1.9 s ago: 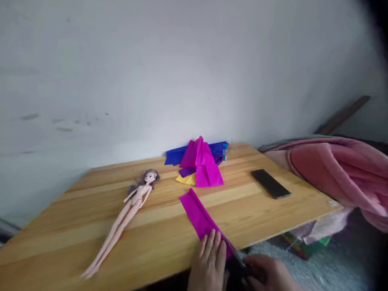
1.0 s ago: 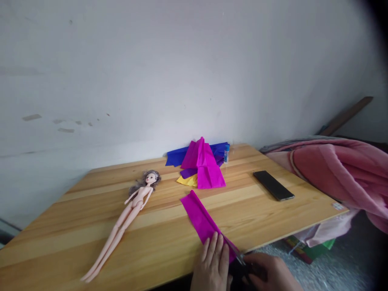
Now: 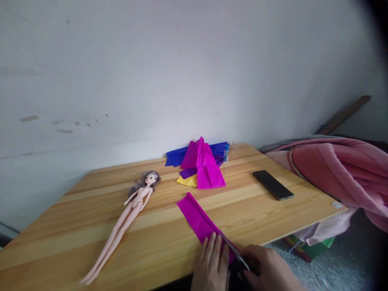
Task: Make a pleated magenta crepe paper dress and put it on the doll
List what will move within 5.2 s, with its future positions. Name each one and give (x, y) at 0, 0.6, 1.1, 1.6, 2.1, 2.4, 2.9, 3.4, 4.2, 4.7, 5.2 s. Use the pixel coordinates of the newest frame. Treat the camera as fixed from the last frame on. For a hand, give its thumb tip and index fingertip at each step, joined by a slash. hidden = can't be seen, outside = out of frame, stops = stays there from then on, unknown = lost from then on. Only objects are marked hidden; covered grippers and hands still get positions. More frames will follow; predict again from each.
black-handled scissors: (239, 257) (237, 254) (236, 253) (235, 250) (232, 248) (232, 248) (230, 244) (229, 244) (227, 240) stops
right hand: (254, 276)/(242, 262) (252, 271)/(240, 259) (250, 270)/(240, 260) (248, 266)/(237, 254) (245, 263)/(236, 254) (245, 264)/(235, 254) (241, 260)/(234, 251) (243, 259)/(235, 252) (242, 256)/(233, 247) stops

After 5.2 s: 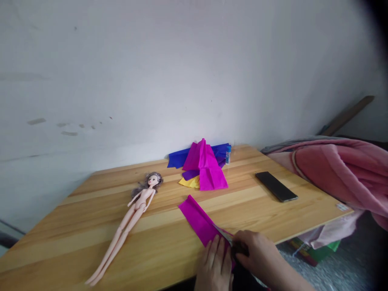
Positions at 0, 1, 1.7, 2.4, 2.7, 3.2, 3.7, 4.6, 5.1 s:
magenta crepe paper strip: (207, 230) (213, 231) (213, 231) (214, 232) (216, 231) (211, 227) (211, 227) (210, 227) (214, 231)
black-handled scissors: (230, 241) (234, 240) (233, 239) (261, 230) (270, 228) (248, 202) (239, 196) stops
thin magenta paper scrap: (229, 233) (229, 233) (229, 233) (244, 226) (244, 226) (244, 226) (244, 226) hidden hidden
left hand: (237, 270)/(231, 248) (218, 241)/(214, 220) (218, 241)/(214, 221) (218, 242)/(214, 219) (222, 242)/(219, 221) (223, 246)/(222, 228) (224, 246)/(222, 228) (223, 246)/(222, 229) (213, 229)/(211, 213)
right hand: (245, 256)/(236, 248) (248, 257)/(240, 250) (246, 254)/(238, 247) (268, 240)/(265, 238) (279, 242)/(275, 228) (254, 206)/(253, 208) (246, 201)/(246, 202) (225, 220)/(224, 225) (267, 244)/(255, 239)

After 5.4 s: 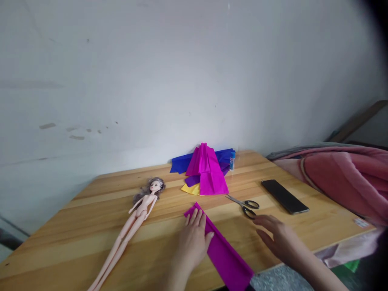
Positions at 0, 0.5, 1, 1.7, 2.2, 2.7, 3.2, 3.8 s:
magenta crepe paper strip: (217, 243) (213, 245) (214, 246) (215, 249) (214, 246) (213, 244) (212, 244) (205, 231)
black-handled scissors: (244, 206) (242, 206) (245, 209) (242, 233) (236, 234) (224, 234) (243, 230) (267, 238)
left hand: (211, 232)/(205, 213) (200, 208)/(202, 209) (200, 205)/(197, 205) (201, 208)/(198, 202) (199, 206)/(197, 204) (199, 205)/(197, 206) (201, 201)/(199, 200) (192, 265)/(214, 250)
right hand: (259, 230)/(252, 225) (253, 210)/(248, 211) (258, 217)/(251, 214) (253, 242)/(242, 230) (245, 244)/(237, 238) (231, 244)/(229, 241) (250, 238)/(245, 232) (272, 246)/(266, 238)

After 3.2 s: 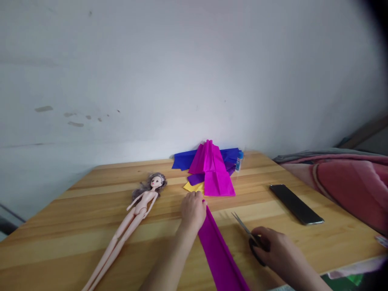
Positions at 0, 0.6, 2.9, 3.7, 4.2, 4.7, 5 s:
magenta crepe paper strip: (216, 251) (210, 238) outside (203, 248) (203, 248) (203, 248) (209, 248)
black-handled scissors: (252, 238) (279, 250) (265, 223) stops
left hand: (205, 202)/(202, 201) (195, 277)/(220, 261) outside unknown
right hand: (258, 248)/(253, 240) (284, 259)/(275, 248) (258, 290)/outside unknown

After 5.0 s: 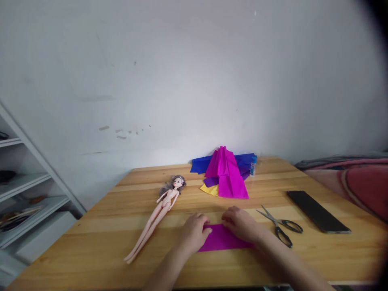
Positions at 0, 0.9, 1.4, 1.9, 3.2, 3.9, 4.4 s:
magenta crepe paper strip: (221, 238) (211, 223) (209, 222) stops
left hand: (208, 228)/(209, 224) (205, 217)/(206, 218) (194, 217)/(198, 219) (192, 218)/(197, 220) (181, 222)/(186, 226) (181, 226)/(184, 228) (171, 229)/(182, 218)
right hand: (228, 222)/(225, 224) (213, 215)/(209, 216) (212, 215)/(210, 216) (208, 215)/(209, 220) (209, 215)/(207, 219) (209, 217)/(209, 221) (209, 221)/(210, 222)

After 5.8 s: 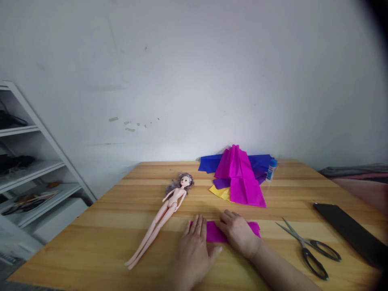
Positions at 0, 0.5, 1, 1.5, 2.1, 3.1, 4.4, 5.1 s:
magenta crepe paper strip: (219, 232) (219, 232) (222, 231) (223, 230) (224, 228) stops
left hand: (219, 246)/(206, 221) (198, 240)/(186, 218) (231, 249)/(216, 224) (227, 235)/(216, 219) (229, 233)/(219, 215) (232, 238)/(224, 220) (232, 238)/(225, 219) (236, 236)/(228, 217)
right hand: (219, 230)/(220, 230) (220, 228)/(220, 230) (220, 227)/(220, 228) (234, 221)/(232, 224) (230, 219)/(232, 223) (229, 224)/(232, 226) (244, 217)/(242, 220) (242, 217)/(242, 221)

